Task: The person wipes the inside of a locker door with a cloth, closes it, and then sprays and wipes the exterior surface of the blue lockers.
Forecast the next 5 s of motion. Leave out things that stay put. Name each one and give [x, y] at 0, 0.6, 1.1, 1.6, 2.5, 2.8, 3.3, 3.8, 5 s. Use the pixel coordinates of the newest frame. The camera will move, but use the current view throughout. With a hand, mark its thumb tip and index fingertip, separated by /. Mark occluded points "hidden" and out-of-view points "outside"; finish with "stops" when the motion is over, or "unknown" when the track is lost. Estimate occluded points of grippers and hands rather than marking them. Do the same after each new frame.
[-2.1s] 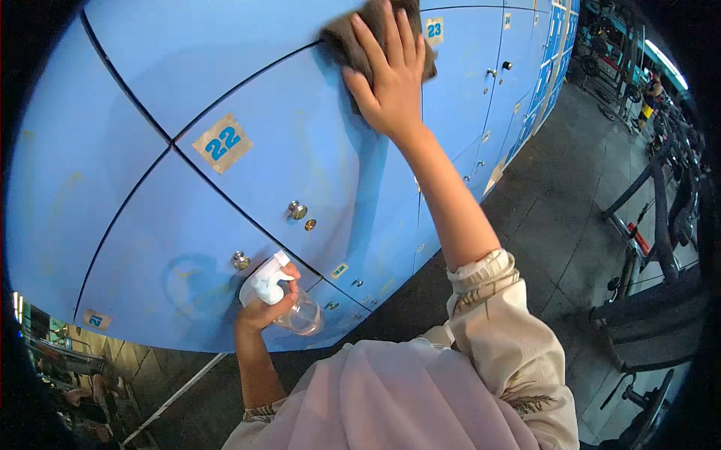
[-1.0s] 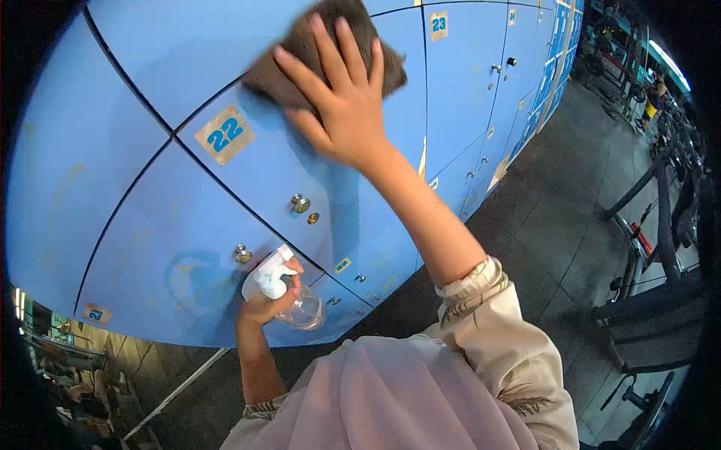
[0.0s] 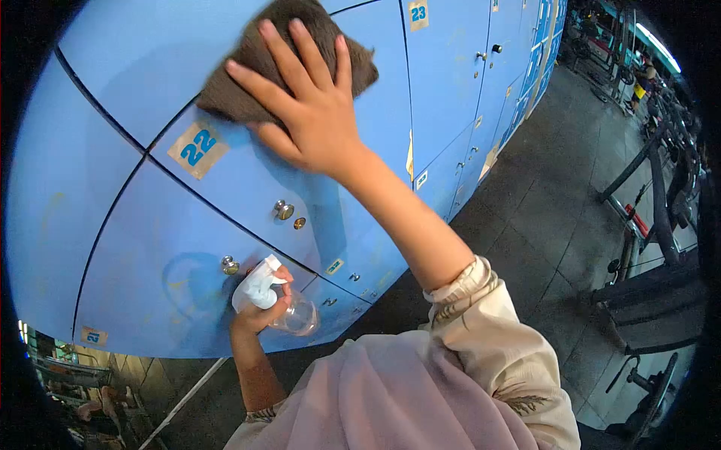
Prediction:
brown cleaning cloth: [286, 67] [355, 206] [284, 79] [356, 245] [338, 174] [355, 226] [361, 38] [391, 199] [382, 158]
right hand: [260, 131]/[233, 83] [335, 237]/[326, 213] [261, 144]/[232, 108] [343, 270]/[337, 249] [311, 213]/[317, 172] [334, 249]/[345, 217] [331, 56]/[353, 5] [383, 192]/[408, 179] [368, 156]/[395, 130]

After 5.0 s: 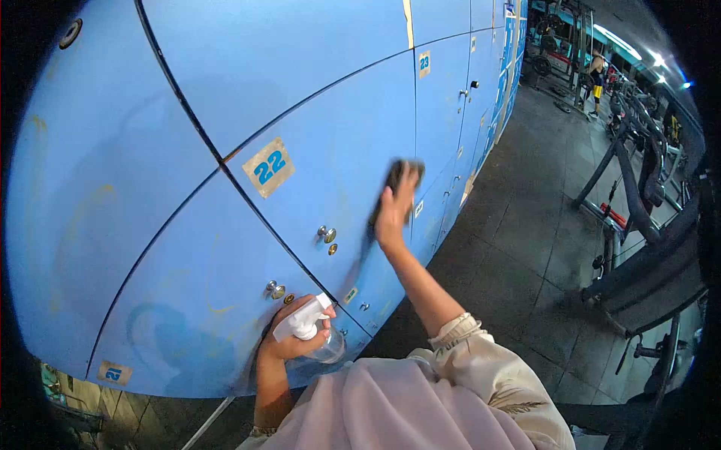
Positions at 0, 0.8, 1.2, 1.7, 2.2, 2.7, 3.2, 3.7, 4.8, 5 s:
brown cleaning cloth: [397, 191] [375, 260] [349, 143] [371, 221] [359, 179] [354, 175] [351, 264] [348, 259] [360, 267] [366, 273]
right hand: [384, 190]/[405, 166] [357, 277]/[372, 246] [320, 194]/[311, 150] [350, 254]/[349, 224] [334, 220]/[328, 185] [334, 219]/[322, 184] [331, 298]/[327, 271] [329, 291]/[320, 272] [339, 297]/[335, 276] [351, 299]/[349, 279]

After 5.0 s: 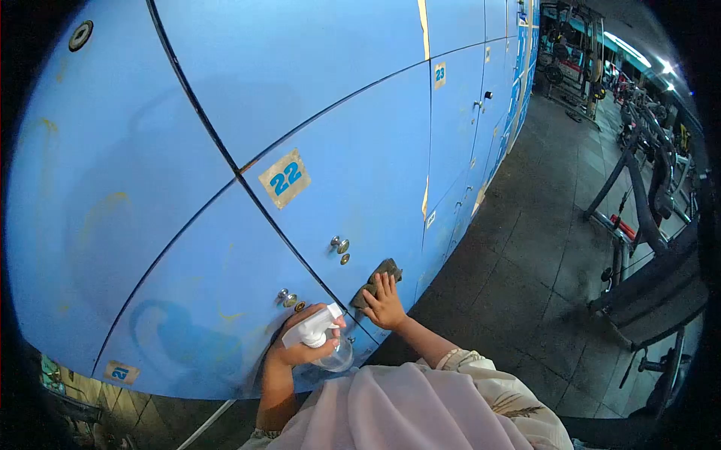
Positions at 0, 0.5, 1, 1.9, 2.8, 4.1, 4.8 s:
brown cleaning cloth: [376, 283] [371, 184] [405, 247] [410, 234] [416, 191] [450, 320] [341, 97]
left hand: [337, 343]/[340, 325] [337, 343]/[340, 325] [337, 344]/[340, 325] [337, 343]/[341, 325] [337, 342]/[340, 325] [345, 328]/[340, 305] [334, 347]/[338, 322]
right hand: [361, 308]/[359, 289] [349, 227]/[343, 190] [389, 255]/[410, 232] [397, 236]/[422, 217] [400, 199]/[423, 170] [472, 309]/[453, 299] [304, 157]/[310, 89]

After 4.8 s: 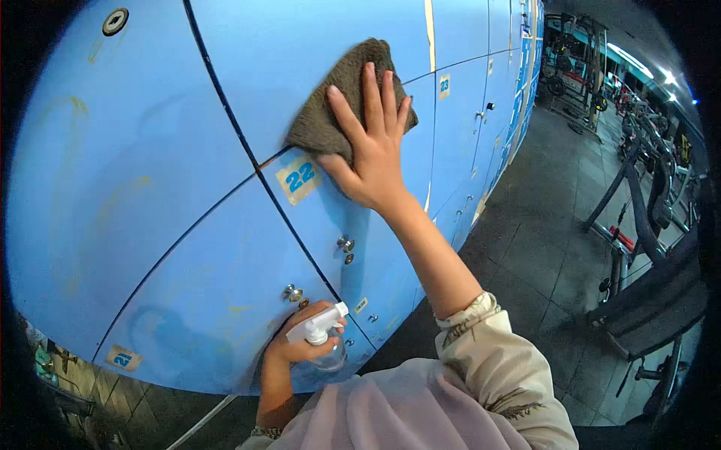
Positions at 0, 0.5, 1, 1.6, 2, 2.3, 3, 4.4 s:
brown cleaning cloth: [354, 105] [388, 266] [383, 128] [395, 255] [379, 98] [400, 165] [400, 151] [382, 176]
right hand: [317, 158]/[326, 96] [374, 287]/[380, 261] [362, 175]/[357, 125] [381, 274]/[387, 248] [355, 142]/[359, 87] [379, 197]/[388, 155] [385, 186]/[385, 143] [369, 212]/[359, 172]

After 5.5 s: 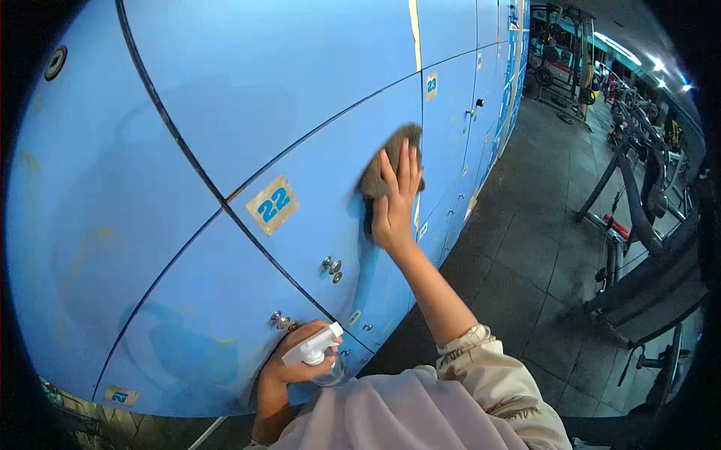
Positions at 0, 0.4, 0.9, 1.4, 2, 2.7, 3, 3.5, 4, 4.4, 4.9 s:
brown cleaning cloth: [392, 165] [398, 239] [401, 105] [409, 233] [374, 109] [386, 265] [360, 200] [367, 227] [371, 251] [348, 174] [370, 290]
right hand: [377, 192]/[380, 153] [380, 259]/[392, 229] [370, 132]/[395, 84] [395, 239]/[415, 215] [365, 123]/[389, 75] [368, 286]/[378, 256] [344, 242]/[328, 211] [352, 264]/[340, 237] [354, 281]/[347, 256] [339, 222]/[310, 193] [360, 313]/[353, 293]

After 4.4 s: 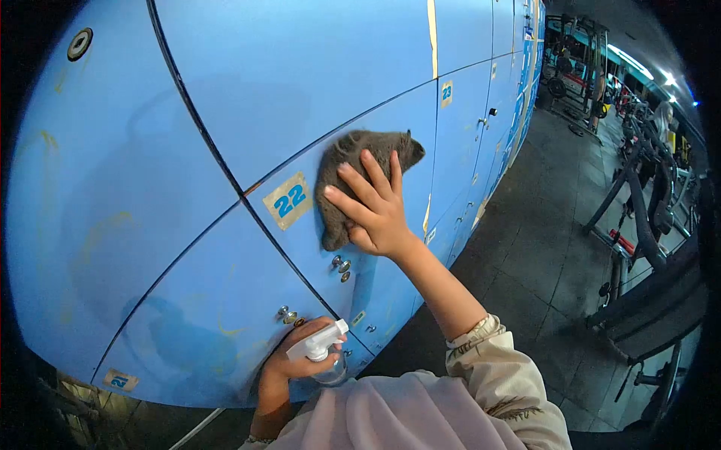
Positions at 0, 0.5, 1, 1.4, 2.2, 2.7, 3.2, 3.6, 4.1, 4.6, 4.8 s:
brown cleaning cloth: [363, 175] [376, 291] [364, 161] [378, 236] [358, 265] [372, 293] [369, 196] [363, 181] [388, 280] [319, 148] [359, 181]
right hand: [351, 222]/[325, 192] [365, 314]/[359, 294] [351, 206]/[329, 169] [361, 266]/[356, 239] [336, 298]/[333, 274] [351, 321]/[350, 302] [349, 236]/[337, 202] [344, 226]/[331, 189] [370, 297]/[378, 271] [287, 210]/[272, 155] [338, 228]/[329, 186]

